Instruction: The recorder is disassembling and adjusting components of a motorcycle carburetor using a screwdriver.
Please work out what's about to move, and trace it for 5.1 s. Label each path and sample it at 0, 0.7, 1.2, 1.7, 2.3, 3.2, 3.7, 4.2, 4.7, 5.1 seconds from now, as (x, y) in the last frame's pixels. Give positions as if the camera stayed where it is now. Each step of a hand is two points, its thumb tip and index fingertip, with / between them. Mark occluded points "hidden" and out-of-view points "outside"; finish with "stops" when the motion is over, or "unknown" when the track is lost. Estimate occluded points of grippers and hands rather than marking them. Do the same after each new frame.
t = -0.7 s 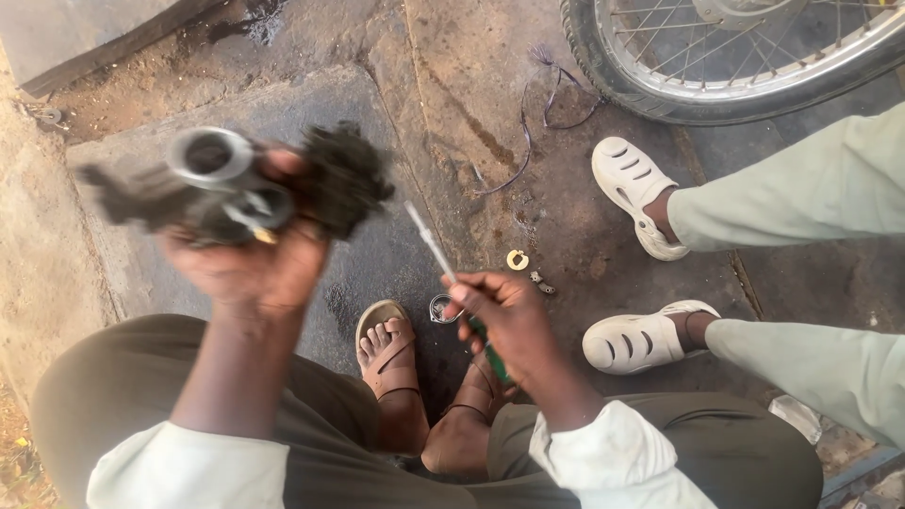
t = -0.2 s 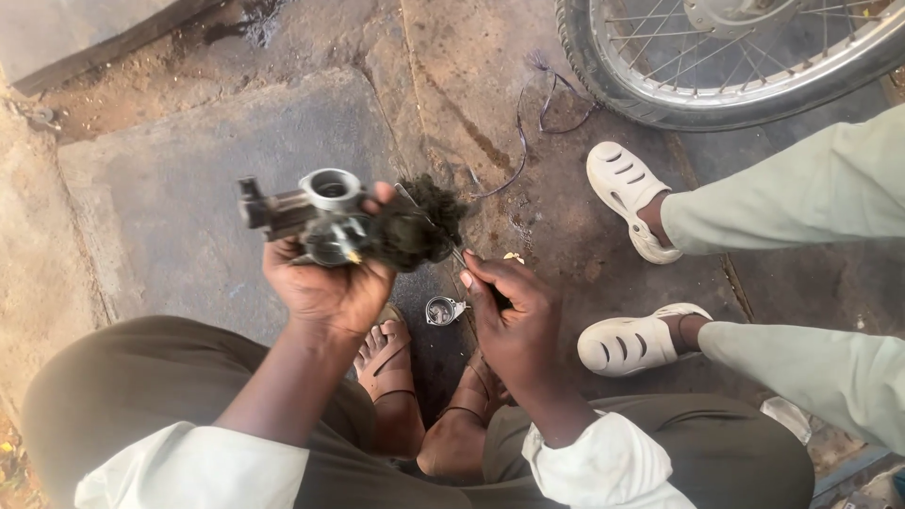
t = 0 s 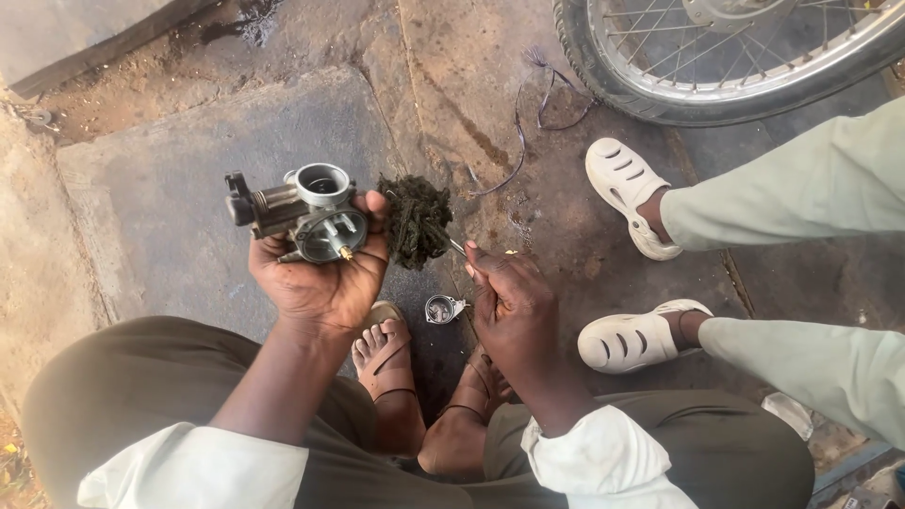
metal carburetor body: (304, 215) (293, 186) (288, 187) (304, 186) (307, 189) (296, 177) stops
green-handled screwdriver: (471, 257) (489, 263) (460, 276) (441, 290) (444, 288) (441, 295) (430, 302) stops
dark wad of cotton waste: (414, 219) (345, 241) (324, 285) stops
left hand: (279, 202)/(332, 180) (260, 172)/(276, 160) (265, 184)/(301, 170) (278, 178)/(314, 170) (275, 182)/(315, 171) (261, 176)/(298, 156) (253, 179)/(291, 158) (255, 182)/(294, 161) stops
right hand: (475, 268)/(469, 252) (495, 253)/(469, 239) (479, 318)/(475, 273) (479, 327)/(465, 302) (493, 322)/(475, 298) (501, 312)/(464, 302) (476, 326)/(443, 313) (447, 345)/(443, 308) stops

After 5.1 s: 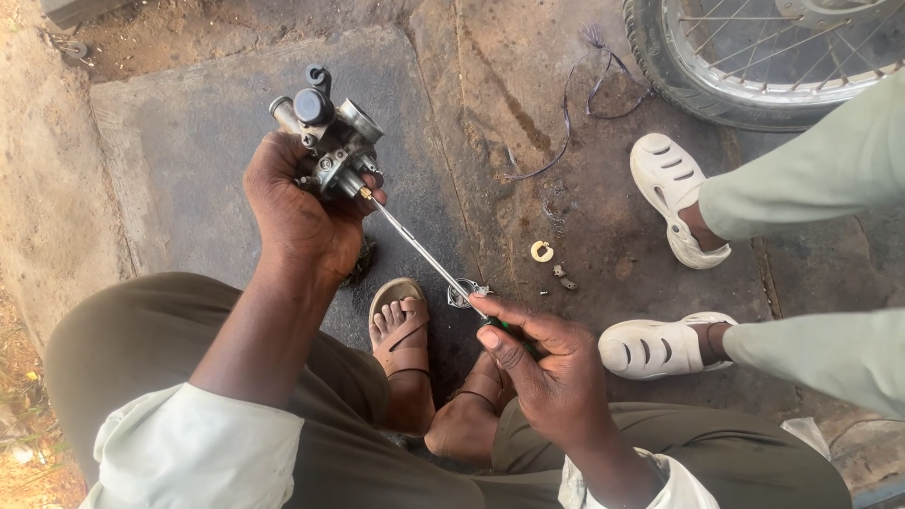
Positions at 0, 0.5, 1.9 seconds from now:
metal carburetor body: (332, 137) (335, 140) (502, 242)
green-handled screwdriver: (461, 291) (459, 287) (721, 267)
left hand: (299, 141)/(333, 129) (303, 140)/(335, 127) (516, 267)/(506, 224)
right hand: (486, 335)/(478, 297) (486, 330)/(475, 292) (758, 256)/(803, 240)

